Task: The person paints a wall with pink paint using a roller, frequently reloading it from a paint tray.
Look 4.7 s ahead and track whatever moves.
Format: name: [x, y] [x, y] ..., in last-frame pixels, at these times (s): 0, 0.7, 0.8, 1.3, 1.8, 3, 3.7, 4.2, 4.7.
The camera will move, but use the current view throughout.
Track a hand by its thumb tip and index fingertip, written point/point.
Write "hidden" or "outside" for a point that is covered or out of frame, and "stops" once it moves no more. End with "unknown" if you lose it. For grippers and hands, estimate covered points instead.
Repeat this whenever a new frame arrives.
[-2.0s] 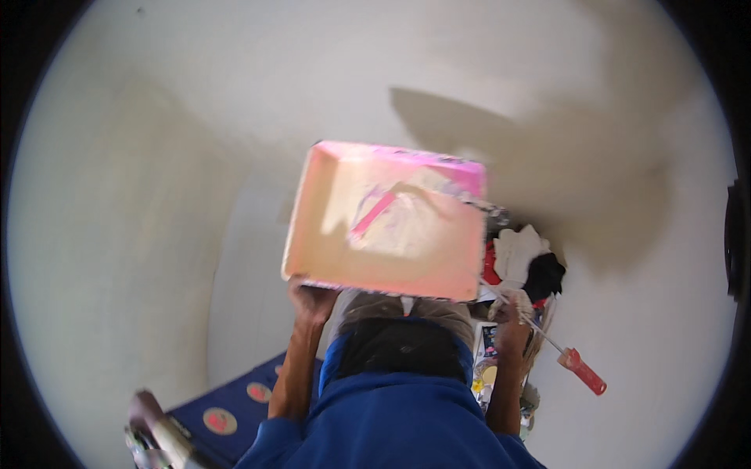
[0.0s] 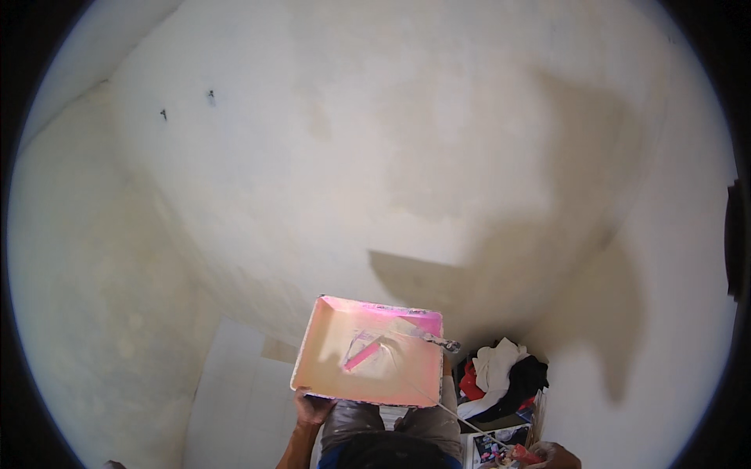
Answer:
pink paint tray: [371, 352] [370, 364] [368, 366] [367, 375] [374, 371] stops
long-handled pink paint roller: [446, 410] [434, 302] [430, 291] [393, 266] [346, 234] [297, 176] [316, 167] [314, 185] [309, 191]
left hand: [308, 386]/[322, 372] [303, 392]/[318, 378] [302, 395]/[318, 380] [298, 394]/[318, 387] [320, 362]/[322, 351] [305, 251]/[305, 248] [320, 236]/[322, 235] [319, 252]/[319, 248] [311, 259]/[312, 254]
right hand: [529, 467]/[528, 455] [469, 447]/[476, 430] [461, 439]/[464, 435] [420, 393]/[418, 395] [348, 361]/[353, 352] [448, 409]/[436, 407] [445, 408]/[438, 404] stops

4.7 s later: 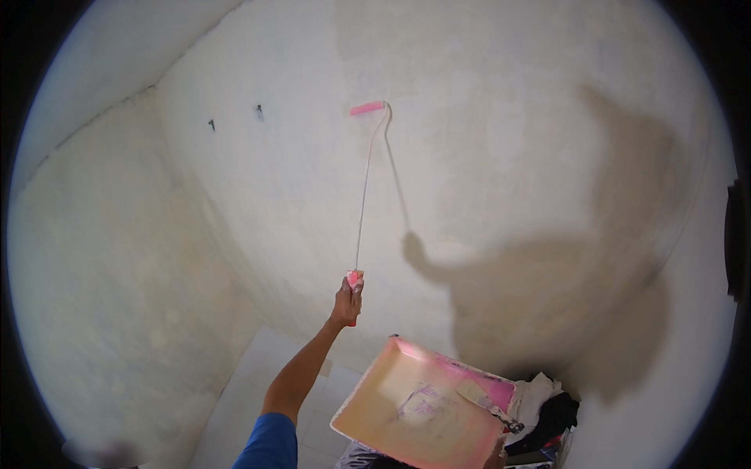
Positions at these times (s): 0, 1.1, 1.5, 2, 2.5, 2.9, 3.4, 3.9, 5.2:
long-handled pink paint roller: [363, 211] [333, 118] [326, 62] [361, 139] [376, 70] [386, 171] [392, 208] [390, 217] [399, 324]
left hand: [361, 283]/[361, 279] [331, 168]/[330, 177] [323, 108]/[317, 123] [357, 204]/[356, 204] [379, 123]/[376, 137] [382, 245]/[377, 238] [388, 291]/[380, 286] [386, 303]/[381, 299] [428, 433]/[419, 416]
right hand: [499, 438]/[485, 440] [502, 423]/[489, 428] [502, 422]/[489, 428] [502, 425]/[489, 430] [503, 431]/[492, 436] [506, 431]/[494, 434] [508, 434]/[498, 443] [509, 438]/[499, 442] [397, 416]/[404, 397]

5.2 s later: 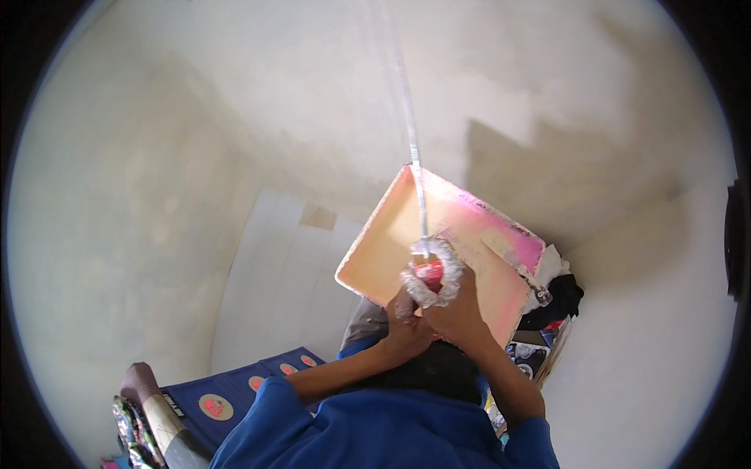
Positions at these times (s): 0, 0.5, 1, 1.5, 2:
long-handled pink paint roller: [415, 158] [471, 225] [461, 263] [465, 272] [473, 272]
left hand: [443, 302]/[435, 279] [360, 298]/[371, 309] [397, 297]/[404, 295] [397, 311]/[405, 301] [405, 309]/[412, 297]
right hand: [410, 279]/[419, 253] [513, 355]/[523, 340] [502, 380]/[515, 361] [505, 367]/[517, 351] [510, 370]/[534, 356]

